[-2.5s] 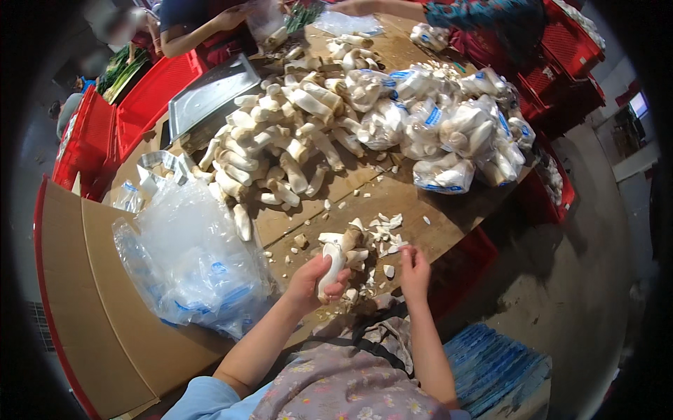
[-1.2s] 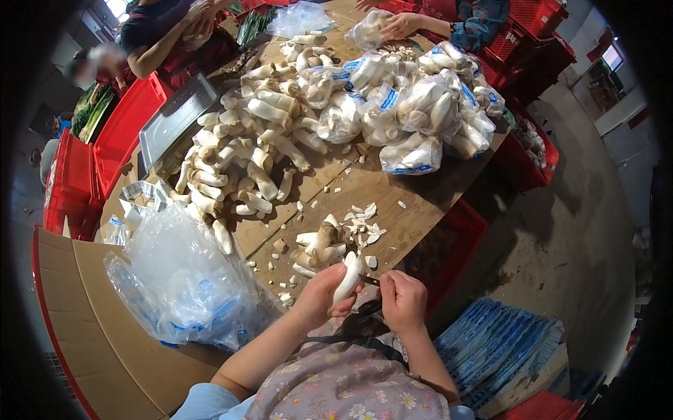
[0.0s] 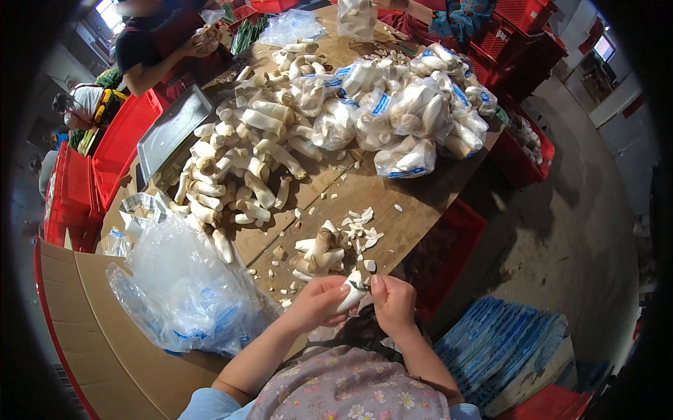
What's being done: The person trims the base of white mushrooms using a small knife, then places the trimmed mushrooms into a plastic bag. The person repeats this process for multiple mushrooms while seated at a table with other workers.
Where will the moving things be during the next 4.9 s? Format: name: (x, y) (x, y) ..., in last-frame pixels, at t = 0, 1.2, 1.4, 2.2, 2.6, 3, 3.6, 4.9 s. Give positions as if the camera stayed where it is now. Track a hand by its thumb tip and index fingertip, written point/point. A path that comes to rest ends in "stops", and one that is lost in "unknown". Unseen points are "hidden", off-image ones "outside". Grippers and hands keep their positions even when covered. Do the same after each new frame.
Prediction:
small knife: (367, 281) hidden hidden (416, 258) (410, 255) (413, 264) (397, 262) (392, 265)
thick white mushroom: (350, 293) hidden hidden (327, 234) hidden hidden hidden hidden
left hand: (347, 288)/(359, 296) (340, 275)/(343, 257) (339, 270)/(341, 251) (326, 240)/(321, 228) (265, 127)/(237, 116) (405, 323)/(413, 299) (388, 374)/(396, 356) (307, 222)/(312, 219)
right hand: (373, 277)/(376, 288) (356, 261)/(354, 258) (364, 248)/(363, 250) (406, 258)/(403, 259) (401, 263)/(399, 262) (403, 267)/(401, 267) (391, 270)/(389, 268) (385, 272)/(381, 274)

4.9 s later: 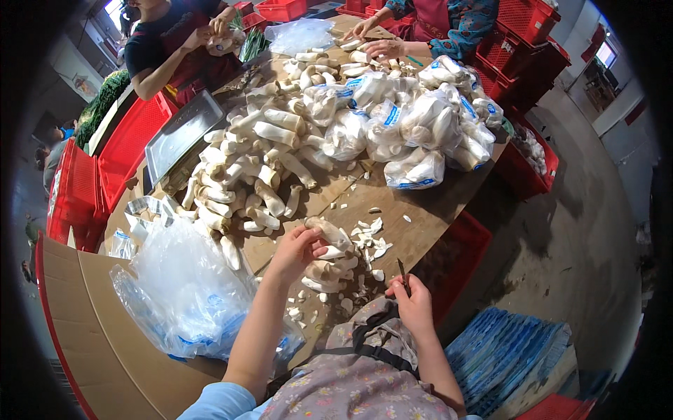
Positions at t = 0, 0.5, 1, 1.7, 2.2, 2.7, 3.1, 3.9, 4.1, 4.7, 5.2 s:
small knife: (403, 275) (407, 275) (373, 279) (366, 278) (376, 271) (373, 277) (390, 280) (384, 277) (384, 278) (396, 266) (409, 266)
plump white mushroom: (326, 231) (379, 280) (363, 278) (349, 285) (351, 283) (349, 285) (326, 236) hidden hidden hidden hidden
long white mushroom: hidden (333, 252) (333, 252) (333, 252) (333, 252) (333, 252) hidden hidden hidden (342, 241) (373, 273)
left hand: (319, 231)/(323, 229) (380, 293)/(380, 278) (361, 281)/(370, 286) (335, 278)/(358, 288) (333, 274)/(363, 291) (334, 273)/(360, 291) (315, 228)/(333, 236) (329, 261)/(332, 248) (326, 250)/(327, 239) (339, 240)/(342, 234) (369, 278)/(370, 275)
right hand: (396, 282)/(392, 283) (399, 280)/(398, 268) (386, 292)/(388, 286) (380, 289)/(380, 284) (387, 287)/(390, 284) (387, 288)/(389, 286) (395, 291)/(399, 290) (390, 290)/(395, 291) (389, 289)/(394, 290) (374, 280)/(382, 266) (392, 271)/(393, 256)

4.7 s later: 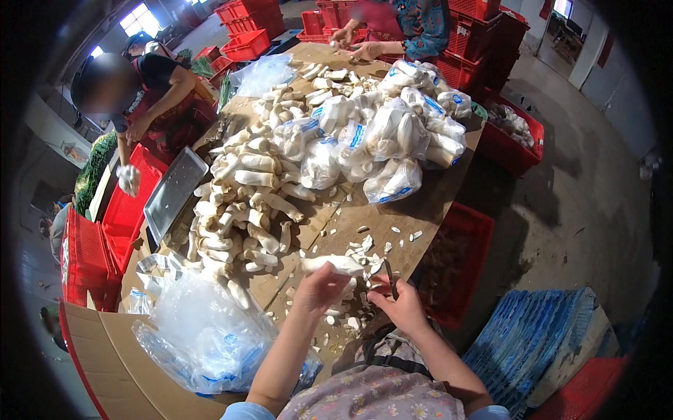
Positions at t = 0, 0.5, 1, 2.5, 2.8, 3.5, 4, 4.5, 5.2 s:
small knife: (390, 278) (406, 275) (418, 271) hidden (381, 265) (387, 270) (391, 273) (398, 276) (391, 279)
long white mushroom: (332, 266) (364, 289) (394, 269) (370, 267) (370, 275) (362, 276) (261, 159) hidden hidden
brownish mushroom: hidden hidden hidden hidden hidden hidden (343, 267) (345, 283) (417, 265)
left hand: (329, 265)/(333, 258) (362, 295)/(365, 291) (394, 274)/(388, 272) (370, 272)/(367, 271) (372, 282)/(363, 276) (365, 281)/(360, 278) (265, 178)/(263, 172) (338, 275)/(342, 268) (410, 272)/(409, 252)
right hand: (370, 295)/(377, 281) (384, 284)/(383, 270) (421, 279)/(423, 278) (404, 281)/(402, 266) (394, 280)/(391, 266) (397, 285)/(395, 281) (400, 285)/(401, 279) (403, 288)/(407, 286) (392, 300)/(394, 295)

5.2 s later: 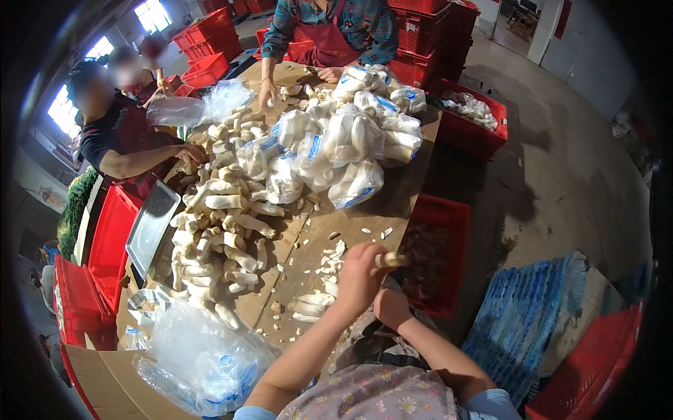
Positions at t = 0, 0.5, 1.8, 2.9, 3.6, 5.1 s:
left hand: (384, 269)/(379, 249) (336, 286)/(339, 277) (346, 291)/(356, 294) (335, 298)/(340, 298) (325, 296)/(344, 301) (313, 305)/(310, 300)
right hand: (376, 299)/(376, 294) (378, 297)/(378, 293) (374, 285)/(374, 282) (369, 294)/(368, 293) (372, 291)/(371, 289) (365, 301)/(369, 301)

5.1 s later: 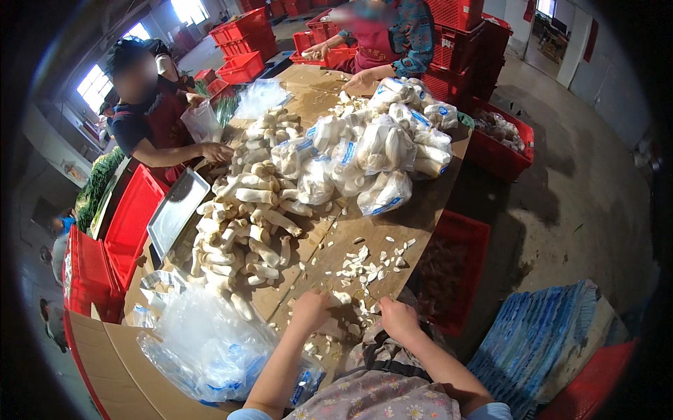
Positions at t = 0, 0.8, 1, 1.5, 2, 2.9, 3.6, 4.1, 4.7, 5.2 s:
small knife: hidden (380, 294) (386, 292) (402, 278) (474, 268) (378, 297) (443, 271) (386, 296) (388, 294) (385, 298)
small white mushroom: (336, 299) (350, 277) (349, 281) (390, 296) hidden hidden hidden hidden hidden hidden
slender white mushroom: hidden hidden hidden (323, 298) (330, 300) (365, 298) hidden hidden hidden hidden
curved white mushroom: hidden hidden hidden (331, 322) (331, 322) (331, 322) (331, 322) (346, 304) (371, 286) (364, 291)
left hand: (329, 306)/(326, 301) (353, 293)/(351, 288) (350, 297)/(339, 293) (375, 312)/(364, 293) (319, 297)/(326, 291) (353, 286)/(373, 300) (335, 301)/(337, 295) (350, 315)/(351, 303) (362, 309)/(358, 302) (379, 317)/(380, 307)
right hand: (380, 307)/(385, 309) (388, 303)/(390, 304) (385, 300)/(386, 299) (392, 291)/(395, 289) (463, 274)/(469, 267) (389, 304)/(388, 298) (439, 284)/(436, 284) (385, 302)/(382, 307) (375, 312)/(376, 301) (378, 310)/(377, 304)

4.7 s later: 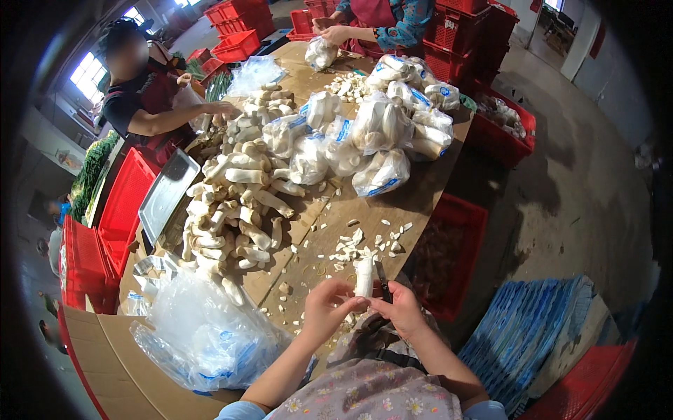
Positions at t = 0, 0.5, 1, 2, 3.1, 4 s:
small knife: (383, 280) (379, 284) (365, 286) (389, 277) (358, 292) (399, 267)
left hand: (355, 296)/(351, 288) (372, 305)/(374, 294) (364, 305)/(355, 299) (367, 316)/(362, 298) (361, 300)/(348, 292) (355, 303)/(351, 290)
right hand: (368, 300)/(370, 288) (371, 298)/(371, 291) (381, 296)/(383, 292) (385, 281)/(388, 276) (376, 304)/(372, 294) (385, 276)/(388, 278)

